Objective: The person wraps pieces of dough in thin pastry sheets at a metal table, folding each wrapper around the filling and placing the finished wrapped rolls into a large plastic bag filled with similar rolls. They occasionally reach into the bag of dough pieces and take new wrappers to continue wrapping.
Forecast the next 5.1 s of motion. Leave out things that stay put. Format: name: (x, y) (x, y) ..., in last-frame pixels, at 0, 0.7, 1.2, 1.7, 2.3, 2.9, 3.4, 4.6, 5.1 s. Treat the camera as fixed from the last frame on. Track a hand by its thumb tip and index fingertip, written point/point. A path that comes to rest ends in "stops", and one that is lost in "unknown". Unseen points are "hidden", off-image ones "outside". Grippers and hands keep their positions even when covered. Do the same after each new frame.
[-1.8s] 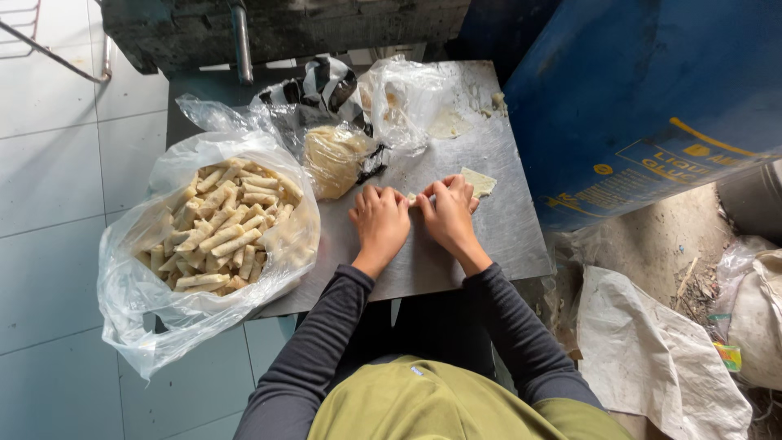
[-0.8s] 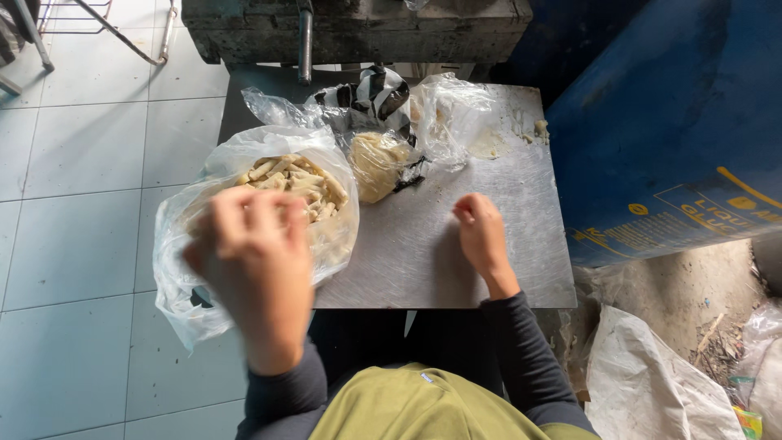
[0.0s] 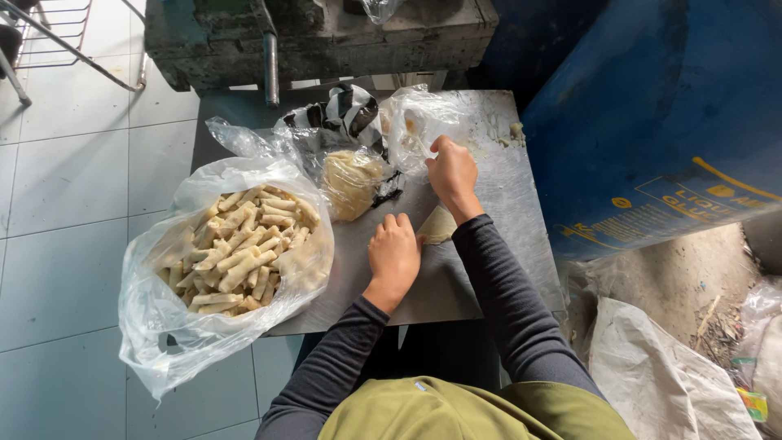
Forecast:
small clear plastic spoon: hidden (431, 146) (453, 165) (470, 232) (476, 233) (428, 156) hidden hidden hidden
left hand: (420, 235)/(403, 228) (426, 229)/(421, 226) (423, 226)/(416, 215) (421, 221)/(419, 213) (422, 220)/(421, 213) (428, 226)/(426, 214) (431, 230)/(430, 227) stops
right hand: (427, 160)/(436, 150) (437, 154)/(435, 151) (474, 180)/(470, 176) (491, 238)/(486, 233) (508, 247)/(496, 237) (445, 150)/(448, 142) (460, 228)/(464, 227) (443, 222)/(438, 222) (437, 227)/(443, 228)

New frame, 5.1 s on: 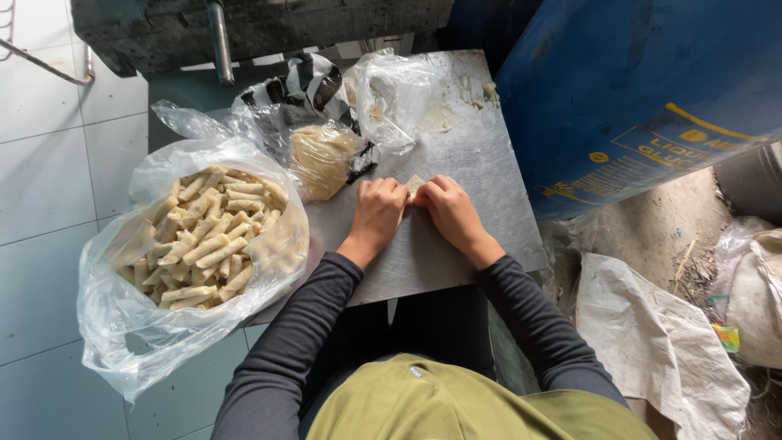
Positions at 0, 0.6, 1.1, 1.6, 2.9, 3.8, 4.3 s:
thin pastry wrapper: (436, 117) (436, 117) (436, 117) (436, 117) (459, 72) (430, 183) (430, 183)
small clear plastic bag of filling: (387, 100) (387, 100) (387, 100) (387, 100) (387, 100) (386, 82) (383, 91)
left hand: (408, 199)/(406, 199) (408, 200)/(404, 196) (408, 192)/(405, 190) (404, 171)/(391, 166) (171, 276)/(162, 286) (386, 112)/(345, 79) (349, 119)/(332, 94)
right hand: (417, 199)/(423, 199) (419, 204)/(424, 197) (419, 198)/(423, 191) (416, 172)/(425, 165) (468, 56)/(467, 58) (417, 104)/(418, 95) (404, 124)/(406, 116)

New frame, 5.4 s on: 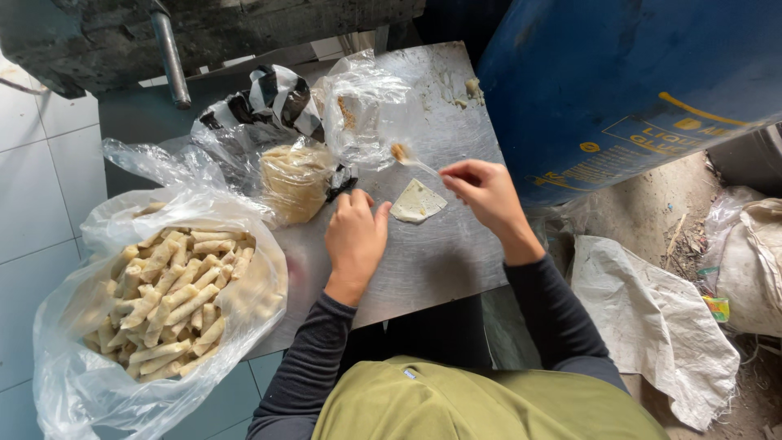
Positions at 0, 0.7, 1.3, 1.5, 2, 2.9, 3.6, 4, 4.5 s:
small clear plastic spoon: (419, 164) (444, 205) (462, 205) (453, 181) (370, 114) (372, 122) stops
left hand: (390, 204)/(368, 203) (402, 204)/(395, 197) (401, 200)/(397, 189) (400, 199)/(397, 188) (407, 208)/(403, 189) (419, 209)/(413, 203) (416, 219)/(414, 210) (412, 204)/(413, 202) (406, 194)/(408, 192)
right hand: (446, 181)/(441, 175) (470, 214)/(460, 204) (491, 216)/(480, 207) (485, 196)/(478, 187) (380, 117)/(390, 117) (444, 203)/(449, 202) (429, 211)/(429, 195) (425, 214)/(421, 204) (416, 196)/(422, 193)

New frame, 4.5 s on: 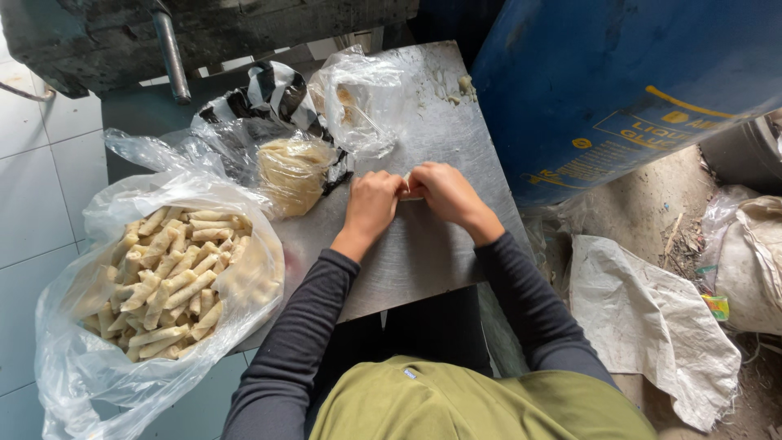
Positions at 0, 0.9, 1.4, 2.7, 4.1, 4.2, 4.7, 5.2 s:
thin pastry wrapper: (408, 189) (407, 182) (406, 184) (417, 163) hidden hidden hidden hidden
clear plastic bag of pastry wrappers: (291, 174) (291, 174) (291, 174) (291, 174) (301, 151) (291, 146) (354, 179) (364, 191)
left hand: (399, 189)/(401, 188) (405, 186)/(401, 186) (405, 188)/(402, 183) (417, 164)/(414, 158) (235, 353)/(171, 348) (267, 361)/(225, 356) (349, 311)/(312, 285) (382, 240)/(346, 199)
right hand: (408, 190)/(414, 187) (412, 186)/(417, 182) (415, 187)/(416, 181) (422, 165)/(423, 159) (261, 213)/(240, 179) (249, 185)/(237, 170) (426, 169)/(430, 128) (428, 243)/(404, 237)

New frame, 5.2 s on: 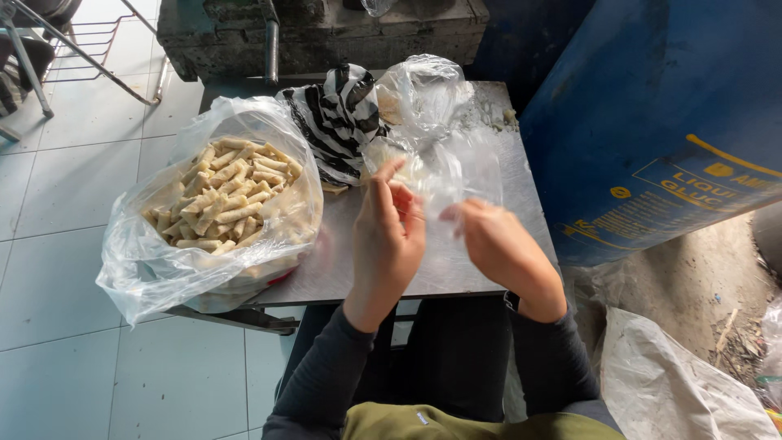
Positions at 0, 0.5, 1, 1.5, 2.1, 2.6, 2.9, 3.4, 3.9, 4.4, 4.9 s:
small clear plastic bag of filling: (423, 98) (423, 98) (423, 98) (423, 98) (423, 98) (423, 98) (423, 98) (406, 87) (400, 40) (389, 109) (388, 111)
clear plastic bag of pastry wrappers: (413, 175) (404, 179) (409, 189) (418, 189) (382, 117) (286, 112) (298, 115) stops
stack of pastry wrappers: hidden hidden hidden (427, 161) (527, 184) (497, 130) (512, 117) (503, 124) (492, 126) (468, 130) (441, 156)
left hand: (426, 195)/(399, 157) (379, 230)/(355, 185) (397, 254)/(370, 206) (460, 245)/(428, 221) (352, 85)/(365, 93) (244, 88)/(263, 96) (408, 93)/(338, 61) (379, 67)/(381, 68) (360, 42)/(366, 26) (370, 106)/(375, 115) (414, 131)/(444, 141)
right hand: (467, 225)/(444, 216) (432, 179)/(425, 154) (424, 157)/(412, 153) (425, 168)/(416, 151) (537, 185)/(525, 156) (502, 125)/(504, 110) (510, 116)/(516, 103) (503, 122)/(509, 110) (494, 125)/(498, 115) (470, 131)/(472, 116) (441, 166)/(433, 142)

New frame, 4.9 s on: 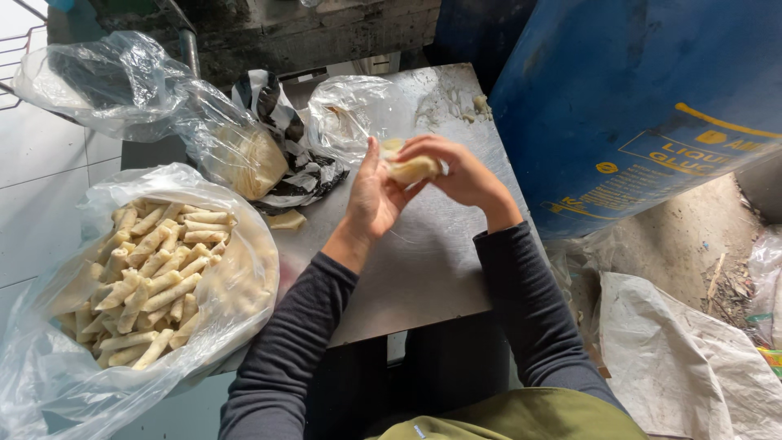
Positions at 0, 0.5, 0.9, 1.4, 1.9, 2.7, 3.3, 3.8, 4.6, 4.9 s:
stack of pastry wrappers: (409, 165) (406, 176) (387, 173) stops
thin pastry wrapper: hidden (398, 154) (428, 141) (416, 123) stops
thin pastry wrapper: hidden hidden hidden hidden hidden (390, 154) (463, 112) (424, 129) stops
left hand: (374, 140)/(410, 144) (399, 187)/(407, 162) (374, 171)/(379, 143) (379, 173)/(373, 149) (378, 173)/(373, 149) (389, 167)/(371, 144) (378, 165)/(373, 155) (373, 166)/(375, 157) (364, 154)/(381, 151) (396, 173)/(385, 149)
right hand: (410, 178)/(398, 154) (396, 168)/(408, 145) (454, 129)/(440, 130) (436, 122)/(430, 118) (438, 138)/(427, 137) (401, 162)/(398, 161) (461, 109)/(456, 103) (437, 139)/(429, 137) (401, 185)/(400, 172) (404, 167)/(401, 164)

